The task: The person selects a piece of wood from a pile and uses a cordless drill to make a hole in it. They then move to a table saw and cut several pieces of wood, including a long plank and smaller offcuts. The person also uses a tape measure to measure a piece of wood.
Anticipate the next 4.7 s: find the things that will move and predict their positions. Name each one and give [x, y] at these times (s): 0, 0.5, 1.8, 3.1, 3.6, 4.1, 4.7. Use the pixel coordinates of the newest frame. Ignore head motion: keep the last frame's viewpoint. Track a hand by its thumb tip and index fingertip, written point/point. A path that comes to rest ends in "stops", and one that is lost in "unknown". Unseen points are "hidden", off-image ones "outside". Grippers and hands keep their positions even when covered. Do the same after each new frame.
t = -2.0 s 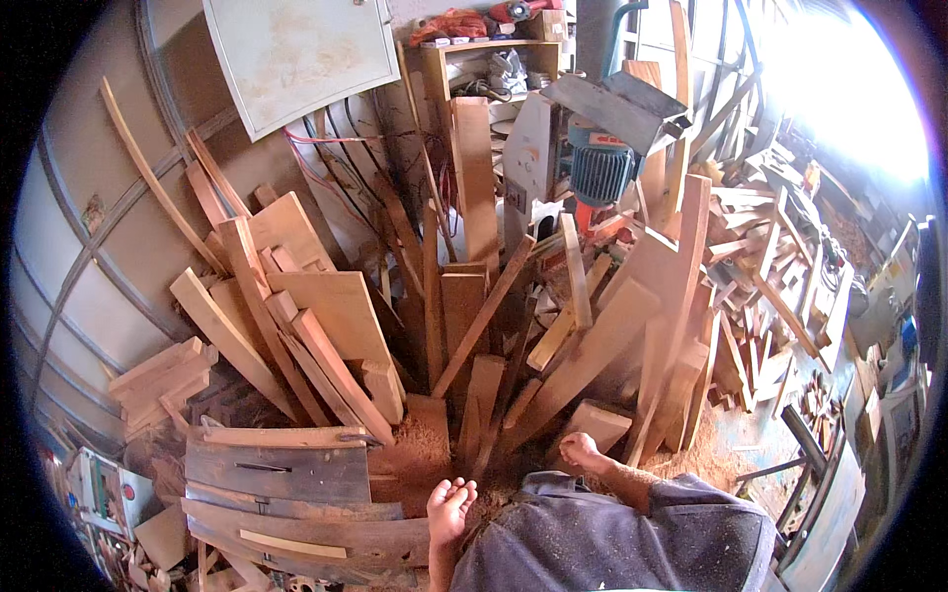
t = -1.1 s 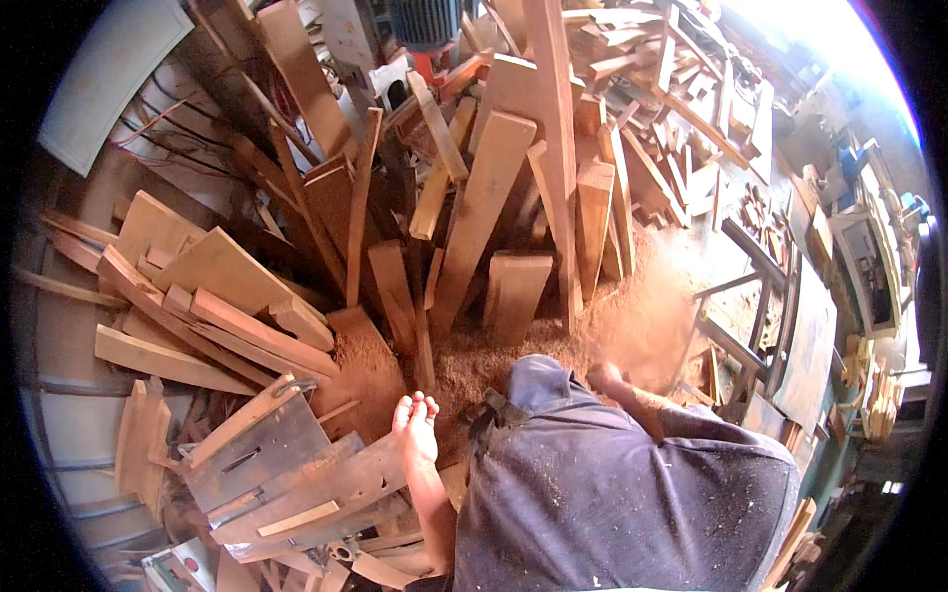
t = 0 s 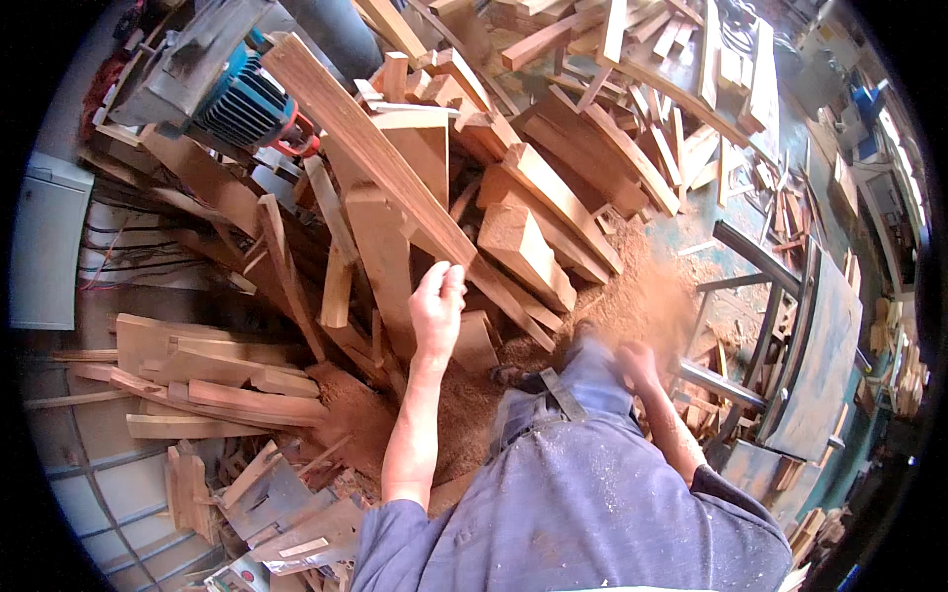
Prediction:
teal and red cordless drill: hidden hidden hidden [383, 94] [391, 89] [376, 84] [384, 72]
metal try square: [407, 108] [407, 108] [407, 108] [407, 108] [367, 83] [376, 69] [376, 69]
left hand: [455, 268]/[460, 274] [424, 78]/[409, 89] [394, 97]/[389, 102] [397, 107]/[390, 106] stops
right hand: [623, 348]/[617, 351] [608, 239]/[601, 238] [412, 65]/[407, 68] [398, 103]/[387, 114] [402, 93]/[395, 93] [409, 88]/[406, 88] [421, 79]/[417, 80]

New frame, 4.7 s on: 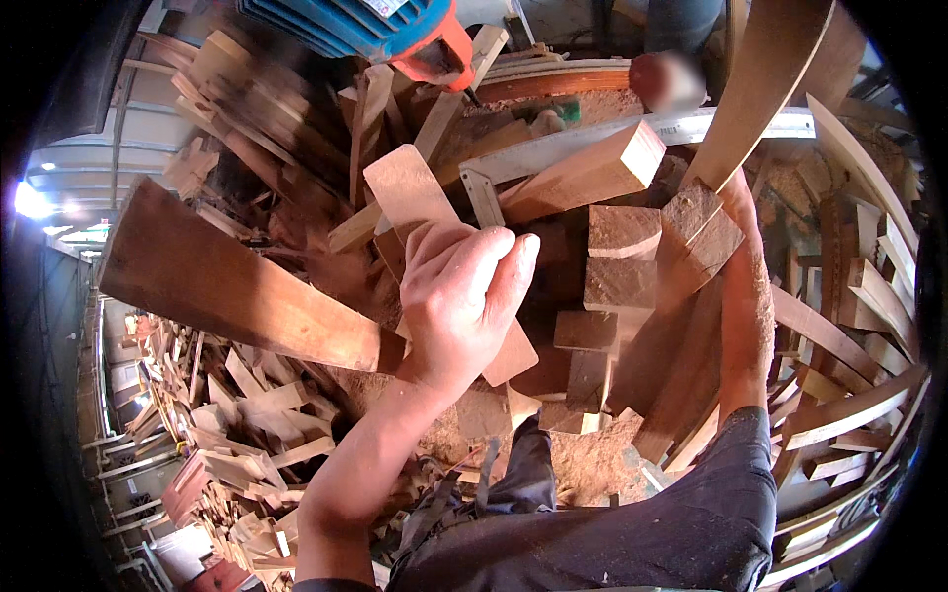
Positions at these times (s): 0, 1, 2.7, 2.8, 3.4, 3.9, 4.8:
teal and red cordless drill: [664, 84] [879, 130] [559, 567] [557, 573] [311, 467] [238, 424] [228, 334]
left hand: [526, 244]/[505, 245] [542, 240]/[519, 236] [555, 431]/[567, 406] [534, 452]/[549, 438] [293, 421]/[296, 419] [225, 413]/[224, 411] [236, 347]/[241, 347]
right hand: [686, 150]/[681, 146] [856, 99]/[863, 113] [536, 590]/[556, 555] outside/[552, 560] [313, 485]/[316, 464] [248, 443]/[239, 425] [224, 341]/[233, 332]

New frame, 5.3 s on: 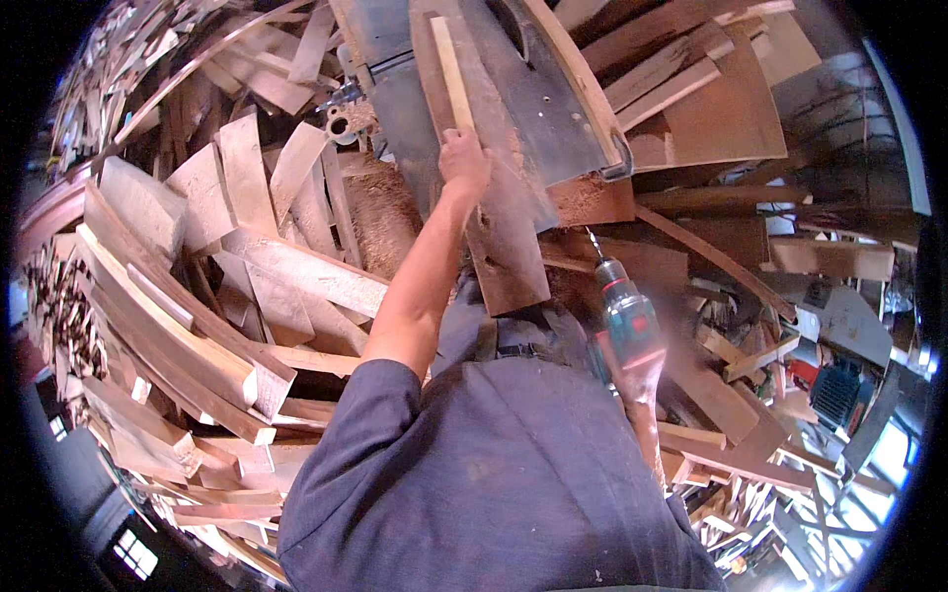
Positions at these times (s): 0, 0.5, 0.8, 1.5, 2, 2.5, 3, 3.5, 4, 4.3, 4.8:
teal and red cordless drill: [628, 318] [641, 310] [625, 295] [554, 276] [555, 272] [551, 272] stops
thin pale wood strip: [452, 81] [467, 145] [474, 162] [480, 169] [479, 170] stops
left hand: [486, 150]/[465, 139] [490, 206]/[465, 206] [489, 218]/[466, 234] [495, 202]/[472, 212] stops
right hand: [599, 339]/[619, 312] [623, 334]/[638, 300] [619, 324]/[623, 303] [551, 297]/[560, 278] [549, 294]/[562, 279] [546, 288]/[557, 275] [545, 281]/[555, 270] stops

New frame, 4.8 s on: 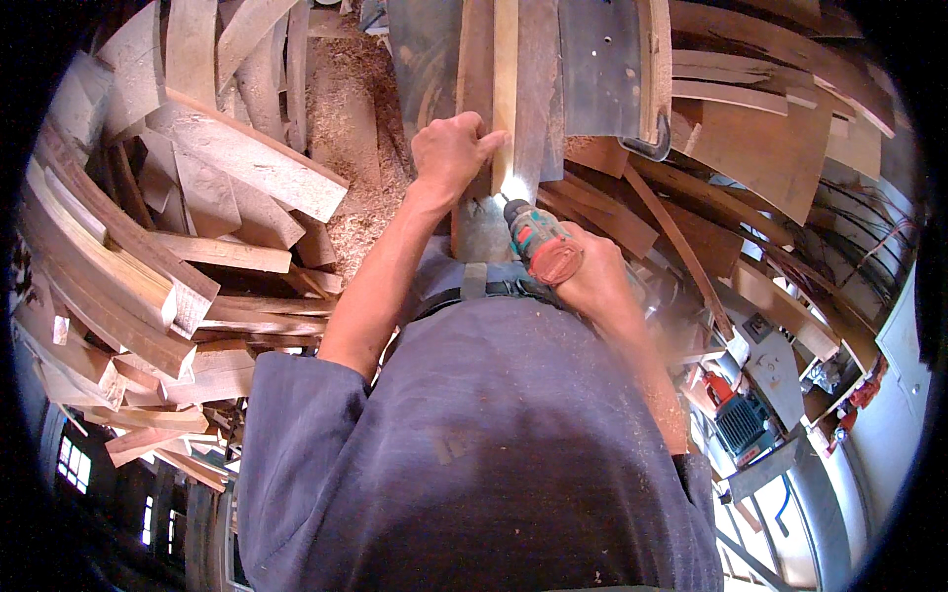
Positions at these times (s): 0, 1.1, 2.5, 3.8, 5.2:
teal and red cordless drill: [542, 244] [630, 304] hidden hidden hidden
thin pale wood strip: [504, 89] [511, 83] [482, 91] [551, 120] [648, 55]
left hand: [507, 137]/[476, 139] [486, 162]/[456, 138] [446, 174]/[442, 165] [505, 130]/[515, 136] [626, 98]/[627, 80]
right hand: [541, 259]/[554, 241] [614, 325]/[631, 311] [681, 341]/[687, 346] [555, 214]/[551, 209] [601, 154]/[616, 149]

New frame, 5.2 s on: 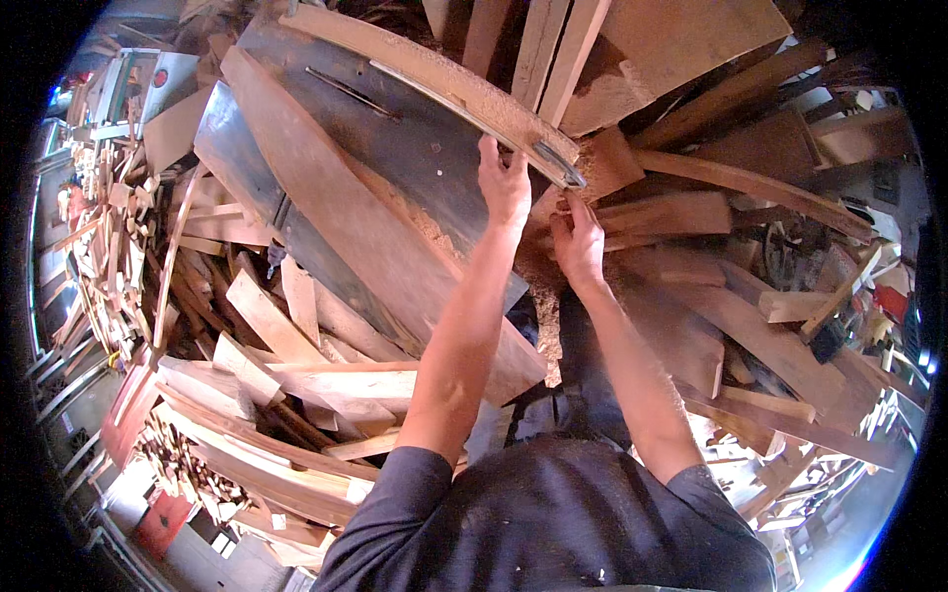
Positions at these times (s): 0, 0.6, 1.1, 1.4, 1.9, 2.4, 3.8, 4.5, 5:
long wide brown plank: [363, 237] [363, 237] [363, 237] [363, 237] [363, 237] [363, 237] [443, 232] [562, 295] [612, 295]
left hand: [520, 150]/[505, 134] [512, 153]/[498, 135] [507, 149]/[495, 135] [505, 147]/[495, 134] [504, 145]/[492, 129] [502, 153]/[481, 138] [362, 222]/[389, 201] [547, 323]/[564, 307] [577, 297]/[563, 294]
right hand: [559, 215]/[568, 195] [560, 211]/[568, 191] [557, 222]/[565, 188] [550, 223]/[558, 187] [540, 225]/[556, 188] [557, 330]/[560, 313] [625, 449]/[648, 411] [737, 445]/[731, 422] [747, 427]/[732, 411]

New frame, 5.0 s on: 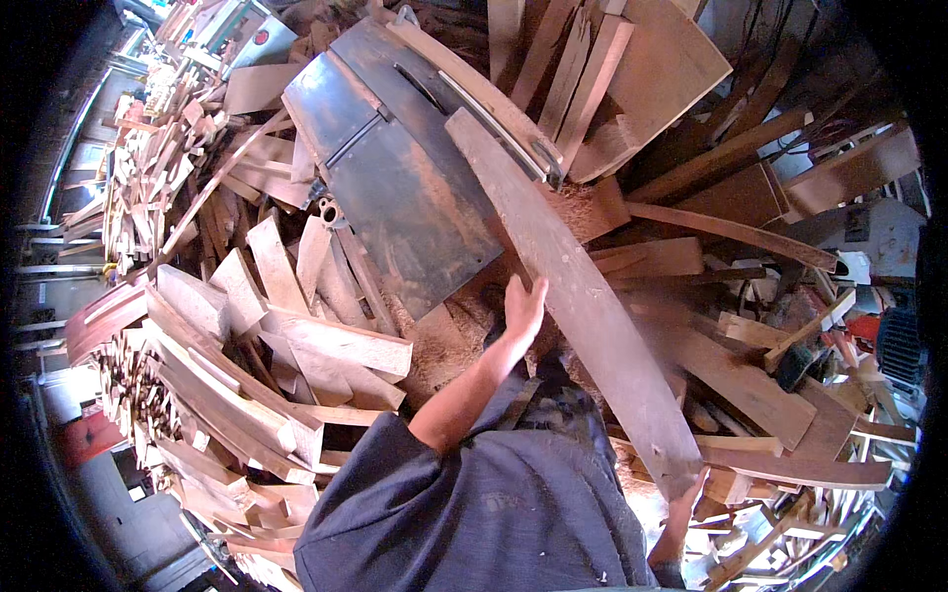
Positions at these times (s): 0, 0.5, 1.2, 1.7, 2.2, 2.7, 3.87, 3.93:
long wide brown plank: [578, 293] [576, 280] [571, 275] [571, 262] [569, 246] [574, 242] [567, 237] [568, 237]
left hand: [544, 279]/[534, 282] [540, 243]/[530, 251] [526, 224]/[517, 231] [525, 217]/[515, 225] [524, 209]/[513, 219] [524, 203]/[513, 213] [516, 194]/[505, 204] [516, 193]/[504, 204]
right hand: [708, 471]/[694, 458] [713, 450]/[701, 442] [699, 441]/[689, 435] [698, 432]/[690, 425] [697, 429]/[689, 417] [689, 419]/[684, 409] [695, 410]/[676, 402] [696, 409]/[677, 402]

